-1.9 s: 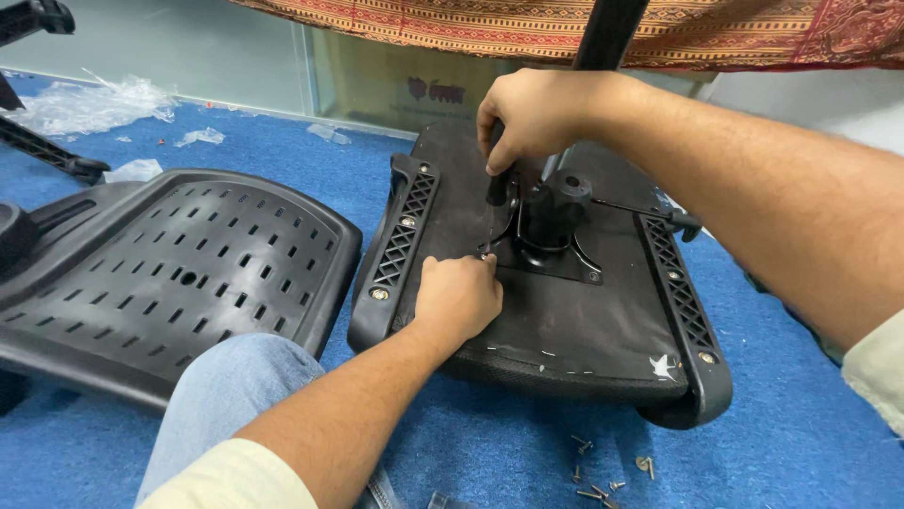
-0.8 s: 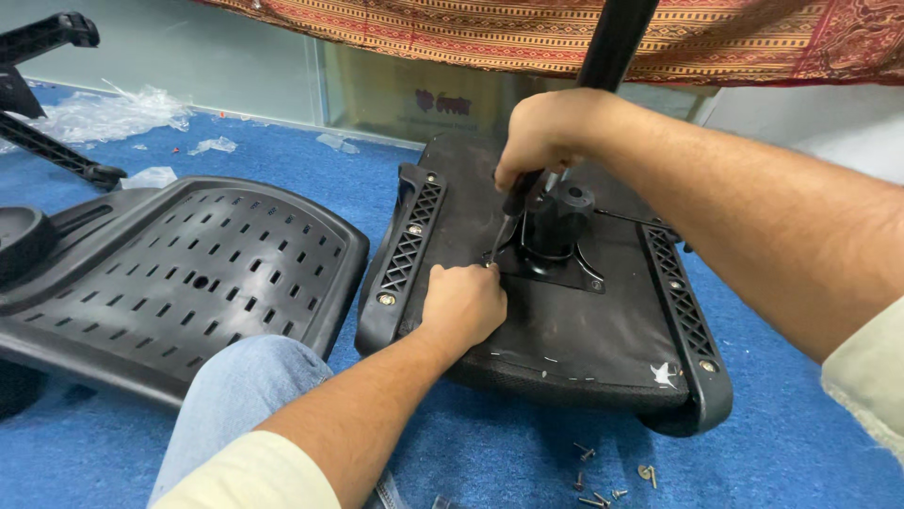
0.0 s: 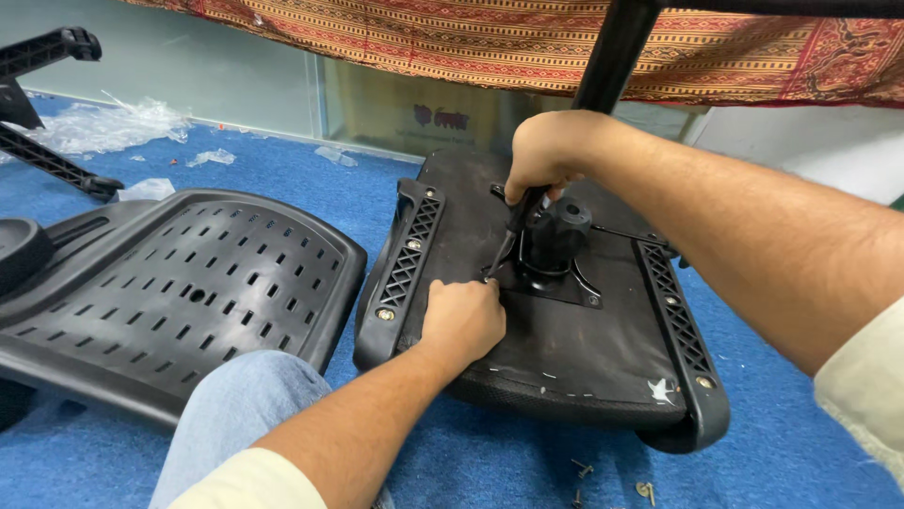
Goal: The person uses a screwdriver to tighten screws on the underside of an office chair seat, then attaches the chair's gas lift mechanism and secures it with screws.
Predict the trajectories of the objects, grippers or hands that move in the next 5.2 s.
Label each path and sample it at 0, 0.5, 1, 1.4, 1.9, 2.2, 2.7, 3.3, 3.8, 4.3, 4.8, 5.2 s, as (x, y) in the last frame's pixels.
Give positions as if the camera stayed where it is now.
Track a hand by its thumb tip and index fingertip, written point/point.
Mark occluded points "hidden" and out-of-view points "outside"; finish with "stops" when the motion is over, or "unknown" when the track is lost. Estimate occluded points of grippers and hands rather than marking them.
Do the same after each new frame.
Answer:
right hand: (517, 206)/(552, 195) (526, 199)/(553, 192) (530, 208)/(538, 194) (525, 188)/(562, 194) (538, 204)/(535, 180) (501, 192)/(530, 195) (542, 203)/(524, 174) (540, 216)/(550, 193) (528, 205)/(545, 192) (542, 213)/(540, 189) (524, 200)/(557, 200) (560, 212)/(544, 180)

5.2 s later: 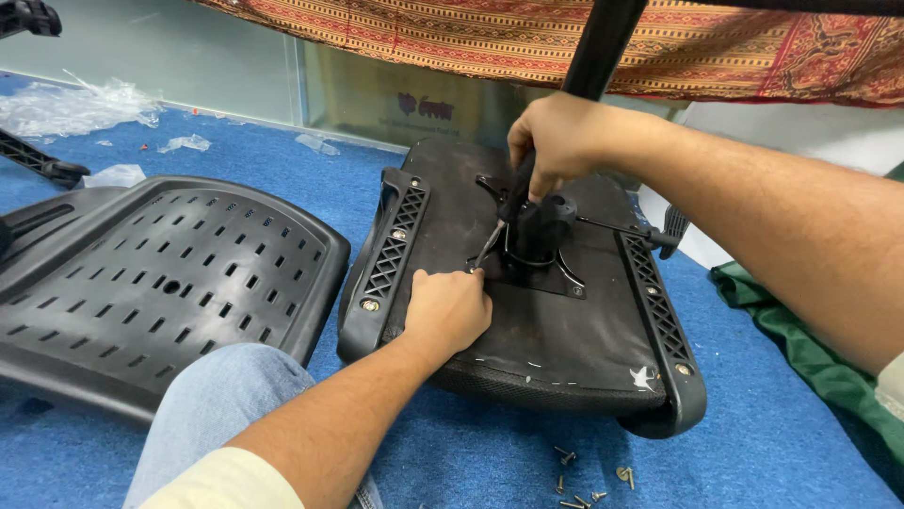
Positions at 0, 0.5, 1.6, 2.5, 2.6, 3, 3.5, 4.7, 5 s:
black-handled screwdriver: (510, 206) (509, 205) (505, 203) (501, 204) (503, 202) (505, 204) (511, 203) (609, 256) (637, 300)
left hand: (480, 292)/(473, 292) (479, 288)/(476, 282) (482, 289)/(477, 285) (482, 285)/(474, 287) (484, 285)/(475, 288) (482, 288)/(478, 285) (480, 289)/(476, 286) (494, 289)/(492, 279) (496, 307)/(496, 294)
right hand: (543, 200)/(528, 169) (512, 184)/(537, 179) (522, 191)/(509, 173) (507, 188)/(524, 162) (513, 193)/(520, 166) (505, 165)/(535, 176) (524, 186)/(529, 163) (644, 250)/(640, 270) (684, 321)/(656, 324)

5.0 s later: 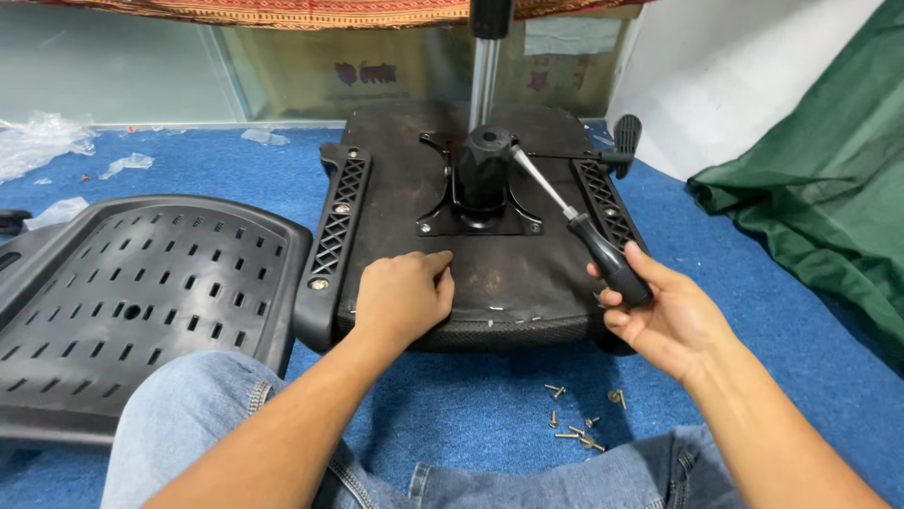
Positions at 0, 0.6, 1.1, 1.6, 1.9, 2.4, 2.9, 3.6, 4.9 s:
black-handled screwdriver: (586, 233) (722, 367) (726, 388) (724, 391) (725, 389) (725, 390) (721, 390) (636, 421) (654, 428)
metal screw: (566, 436) (566, 436) (566, 436) hidden hidden hidden (606, 432) (578, 426) (590, 409)
long metal screw: hidden hidden hidden hidden hidden hidden hidden (574, 400) (515, 418)
left hand: (448, 267)/(448, 255) (523, 404)/(522, 391) (563, 431)/(565, 420) (582, 445)/(587, 435) (582, 435)/(588, 431) (601, 443)/(597, 441) (599, 436)/(592, 439) (565, 426)/(563, 423) (531, 424)/(540, 406)
right hand: (632, 245)/(608, 253) (687, 368)/(681, 381) (708, 382)/(682, 378) (708, 383)/(684, 379) (709, 384)/(685, 380) (708, 384)/(686, 380) (684, 388)/(682, 376) (590, 410)/(574, 422) (617, 409)/(604, 405)

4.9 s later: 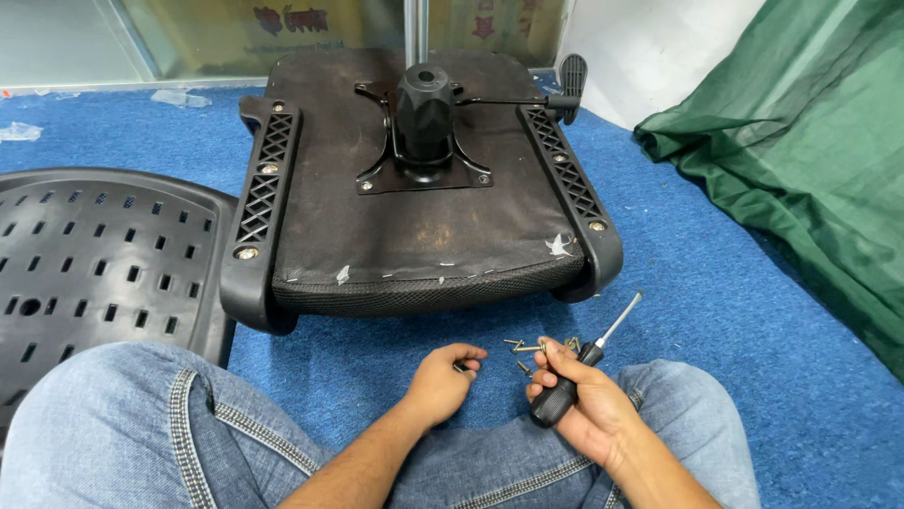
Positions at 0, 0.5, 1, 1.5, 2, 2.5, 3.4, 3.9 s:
black-handled screwdriver: (588, 358) (643, 259) (566, 172) (536, 168) (526, 133) (509, 138) (505, 151) (520, 164)
metal screw: (528, 348) (562, 268) (498, 185) (484, 188) (481, 171) (476, 174) (476, 176) hidden
left hand: (477, 372)/(485, 353) (522, 332)/(528, 316) (481, 202)/(479, 176) (475, 195)/(477, 182) (462, 192)/(467, 180) (462, 191)/(465, 179) (456, 200)/(467, 172) (455, 197)/(478, 170)
right hand: (553, 345)/(542, 343) (589, 264)/(576, 259) (518, 175)/(511, 173) (496, 181)/(489, 184) (491, 158)/(487, 160) (482, 168)/(486, 172) (478, 172)/(499, 178) (535, 183)/(516, 164)

